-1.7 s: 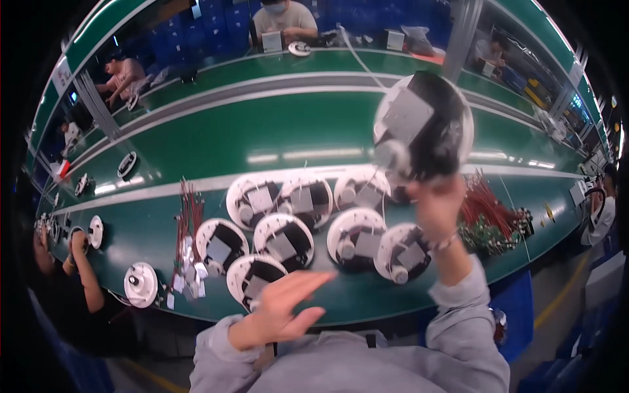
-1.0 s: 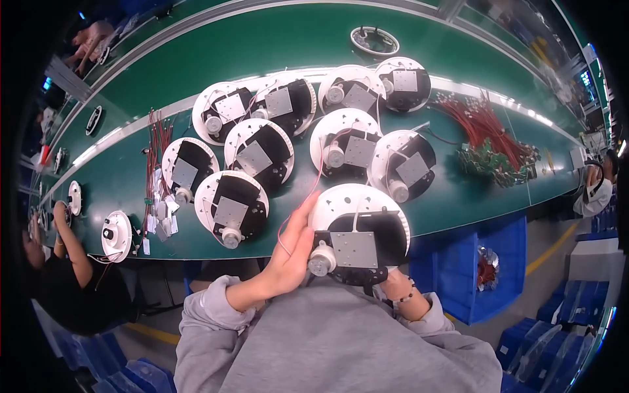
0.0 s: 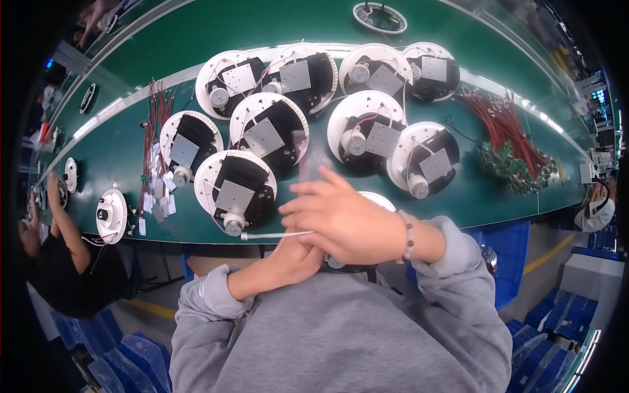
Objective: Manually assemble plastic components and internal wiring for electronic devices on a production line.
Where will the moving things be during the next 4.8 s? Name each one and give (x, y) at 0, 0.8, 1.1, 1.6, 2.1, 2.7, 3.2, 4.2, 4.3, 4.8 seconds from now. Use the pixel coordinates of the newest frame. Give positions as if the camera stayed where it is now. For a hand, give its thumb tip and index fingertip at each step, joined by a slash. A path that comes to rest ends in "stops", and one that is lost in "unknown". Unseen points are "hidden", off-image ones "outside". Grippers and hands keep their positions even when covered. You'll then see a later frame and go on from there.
round white and black motor assembly: (360, 228) (364, 207) (357, 208) (357, 208) (356, 207) (365, 224) (362, 227) (336, 214) (341, 214) (337, 199)
left hand: (324, 242)/(341, 220) (325, 225)/(329, 216) (324, 222)/(327, 217) (324, 222)/(328, 219) (325, 226)/(331, 216) (337, 201)/(360, 183) (346, 206)/(352, 199) (267, 133)/(270, 123) (251, 125)/(253, 107) (154, 158)/(148, 161)
right hand: (306, 242)/(294, 226) (403, 167)/(399, 168) (386, 184)/(388, 181) (380, 188)/(383, 189) (371, 187)/(370, 180) (369, 198)/(371, 195) (362, 203)/(365, 199) (354, 186)/(363, 194) (356, 189)/(365, 194) (362, 155)/(367, 167)

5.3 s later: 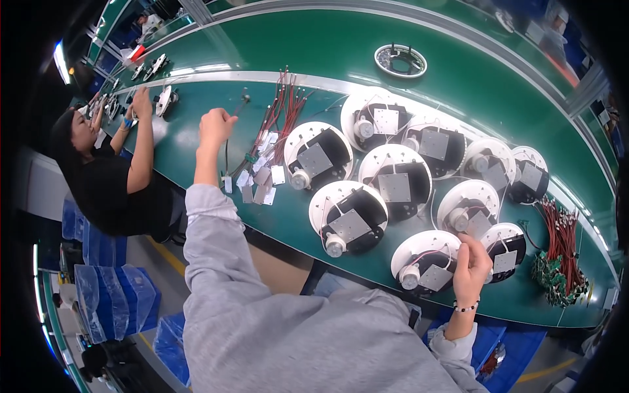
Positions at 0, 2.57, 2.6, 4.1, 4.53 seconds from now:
red wire with white tag: (227, 142) hidden hidden (265, 148) (265, 148)
red wire with white tag: hidden (318, 148) (339, 158) hidden (439, 316)
red wire with green circuit board: hidden (546, 219) (537, 210) hidden (441, 319)
left hand: (239, 119)/(229, 124) (282, 100)/(306, 93) (332, 117)/(351, 119) (462, 337)/(489, 307) (432, 321)/(433, 309)
right hand: (464, 245)/(461, 237) (561, 232)/(567, 230) (538, 242)/(545, 240) (447, 325)/(445, 319) (448, 327)/(443, 319)

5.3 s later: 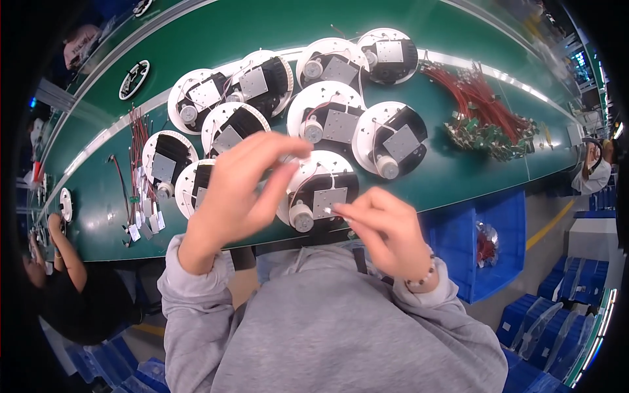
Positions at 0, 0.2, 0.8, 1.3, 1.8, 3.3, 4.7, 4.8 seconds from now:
round white and black motor assembly: (317, 191) (317, 191) (331, 202) (335, 204) (335, 215) (322, 197) (320, 325) (285, 340)
red wire with white tag: (339, 212) (336, 186) (324, 186) (333, 195) (341, 204) (321, 188) (252, 240) (280, 236)
red wire with green circuit board: (343, 218) (338, 188) (327, 189) (335, 197) (344, 206) (322, 190) (264, 241) (291, 234)
left hand: (294, 171)/(301, 161) (289, 174)/(282, 173) (281, 193)/(305, 150) (295, 188)/(295, 186) (315, 197)/(325, 171) (300, 177)/(315, 175) (190, 247)/(179, 232) (199, 265)/(168, 229)
right hand: (354, 222)/(341, 209) (341, 192)/(340, 188) (328, 192)/(331, 183) (343, 194)/(342, 190) (349, 199)/(349, 197) (333, 182)/(324, 177) (366, 228)/(367, 217) (331, 230)/(336, 224)

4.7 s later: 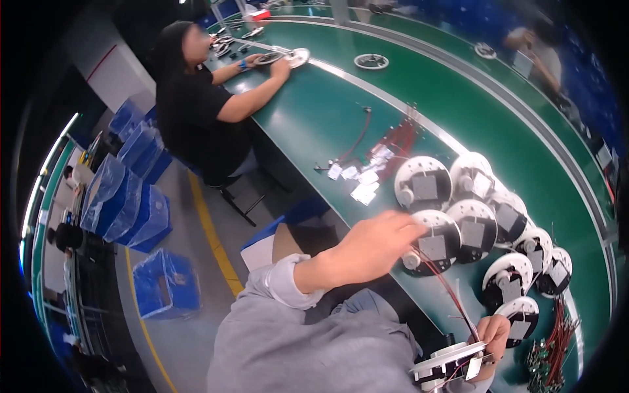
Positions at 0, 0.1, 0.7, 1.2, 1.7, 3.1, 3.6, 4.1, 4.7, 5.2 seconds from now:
round white and black motor assembly: (452, 365) (439, 357) (408, 295) (322, 124) (328, 111) (299, 69) stops
red wire with white tag: (447, 290) (451, 303) (445, 295) hidden hidden hidden hidden hidden hidden hidden
red wire with green circuit board: (453, 298) (457, 309) (443, 279) (326, 86) hidden hidden hidden hidden hidden hidden
small blue rubbery piece: hidden hidden hidden hidden hidden hidden (274, 292) (353, 274) (358, 274) (364, 274)
left hand: (412, 247)/(423, 234) (432, 271)/(455, 239) (407, 262)/(425, 265) (322, 104)/(313, 103) (343, 111)/(338, 105) (356, 262)/(356, 258) (283, 270)/(285, 276) (355, 243)/(363, 247) (364, 244)/(372, 245) (352, 274)/(352, 279)
right hand: (490, 343)/(487, 339) (485, 328)/(479, 327) (449, 267)/(450, 271) (396, 283)/(401, 268) (401, 293)/(402, 289) (389, 298)/(391, 296) (316, 299)/(321, 276) (358, 264)/(352, 267) (384, 259)/(376, 258) (373, 282)/(364, 280)

